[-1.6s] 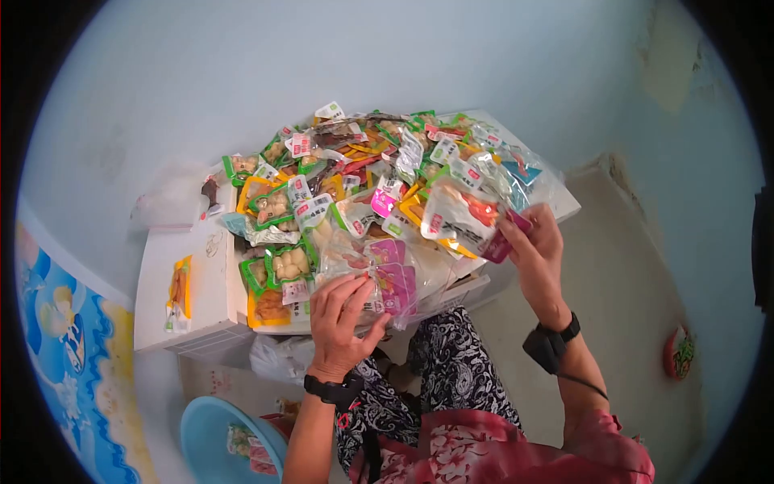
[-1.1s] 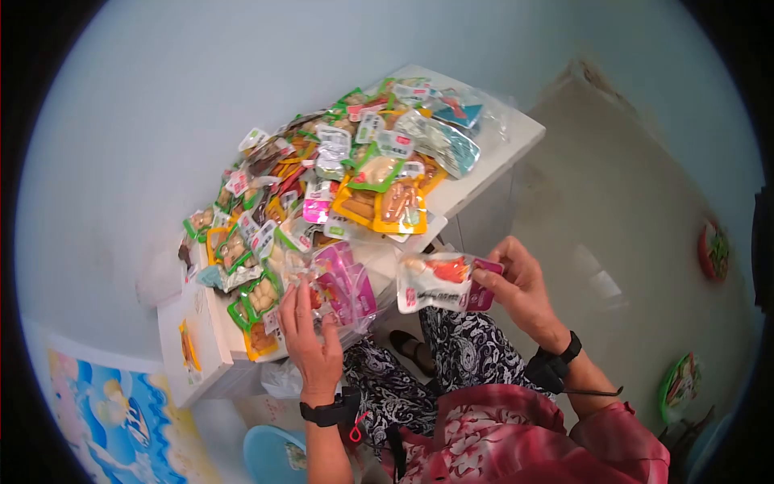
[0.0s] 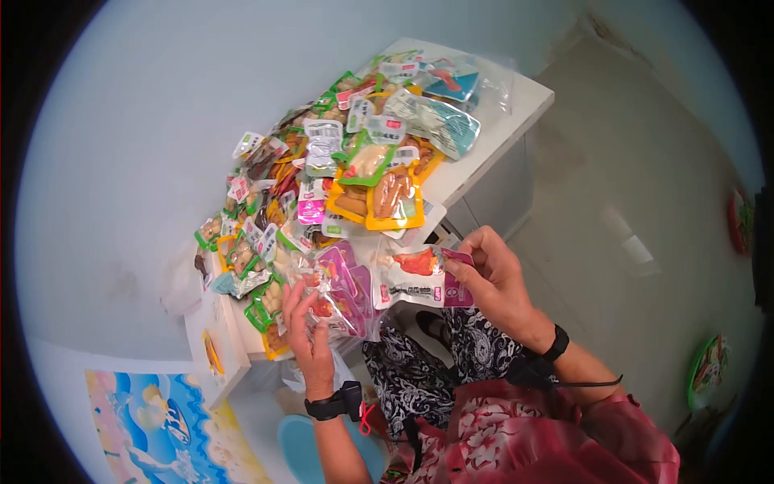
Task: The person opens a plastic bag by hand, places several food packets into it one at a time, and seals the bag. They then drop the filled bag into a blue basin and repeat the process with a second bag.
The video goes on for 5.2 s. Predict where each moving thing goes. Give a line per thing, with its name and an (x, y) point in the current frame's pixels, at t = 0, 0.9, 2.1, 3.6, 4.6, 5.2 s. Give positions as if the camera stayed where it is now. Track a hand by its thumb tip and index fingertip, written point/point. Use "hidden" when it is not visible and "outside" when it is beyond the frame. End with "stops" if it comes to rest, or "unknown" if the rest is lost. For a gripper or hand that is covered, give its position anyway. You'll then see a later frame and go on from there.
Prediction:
white and purple food packet: (422, 277) (359, 273) (341, 285) (318, 293) hidden hidden
clear zip bag of purple packets: (336, 294) (324, 303) (327, 305) (297, 323) (248, 331) (291, 316)
left hand: (323, 324)/(316, 295) (312, 323)/(282, 286) (303, 289)/(299, 278) (329, 330)/(319, 330) (202, 324)/(207, 328) (224, 319)/(238, 290)
right hand: (451, 263)/(464, 258) (382, 257)/(390, 247) (354, 270)/(354, 258) (333, 279)/(328, 276) (295, 325)/(255, 271) (342, 334)/(311, 274)

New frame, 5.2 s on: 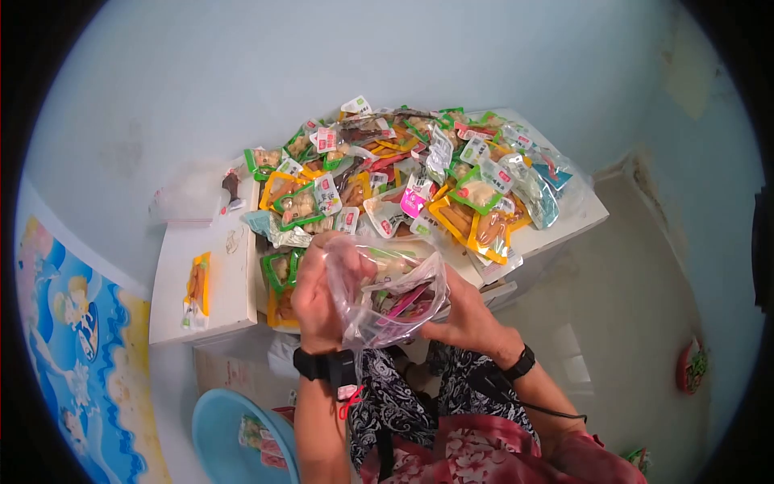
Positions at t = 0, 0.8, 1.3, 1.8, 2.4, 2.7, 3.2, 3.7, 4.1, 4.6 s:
clear zip bag of purple packets: (387, 290) (404, 322) (386, 323) (394, 316) (389, 318) (400, 328) (387, 311) (382, 302) (371, 299) (399, 314)
left hand: (310, 258)/(343, 235) (402, 345)/(373, 298) (398, 342)/(372, 294) (400, 332)/(372, 286) (394, 336)/(369, 302) (402, 336)/(375, 288) (400, 327)/(376, 293) (388, 320)/(365, 289) (378, 326)/(359, 292) (393, 324)/(366, 306)
right hand: (414, 329)/(417, 259) (429, 332)/(423, 266) (411, 300)/(386, 274) (418, 288)/(402, 278) (417, 287)/(413, 282) (426, 308)/(413, 295) (431, 316)/(420, 294) (432, 313)/(428, 305) (426, 304)/(431, 294) (458, 313)/(454, 300)

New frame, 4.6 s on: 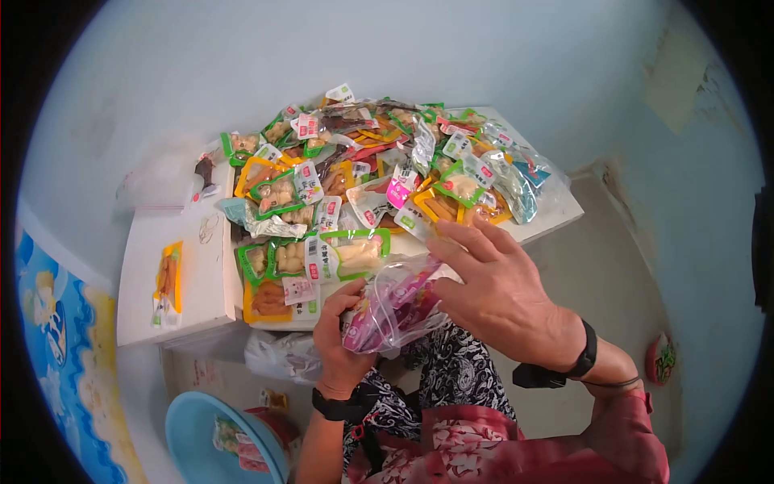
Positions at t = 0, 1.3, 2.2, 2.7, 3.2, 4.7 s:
clear zip bag of purple packets: (393, 306) (384, 306) (390, 308) (397, 311) (402, 321) (389, 310)
left hand: (383, 317)/(356, 298) (366, 324)/(347, 286) (375, 327)/(362, 282) (364, 324)/(363, 289) (371, 316)/(363, 295) (366, 316)/(351, 284)
right hand: (457, 303)/(454, 290) (435, 293)/(429, 280) (422, 291)/(412, 279) (444, 336)/(421, 286) (454, 327)/(440, 259) (443, 308)/(446, 232)

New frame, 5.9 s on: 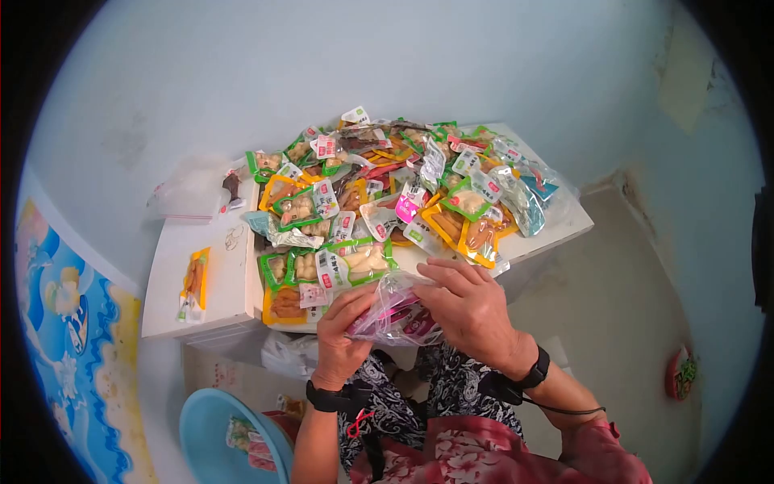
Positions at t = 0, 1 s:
clear zip bag of purple packets: (399, 315) (424, 254)
left hand: (379, 325)/(377, 292) (457, 323)/(455, 296)
right hand: (437, 306)/(422, 289) (460, 254)/(448, 241)

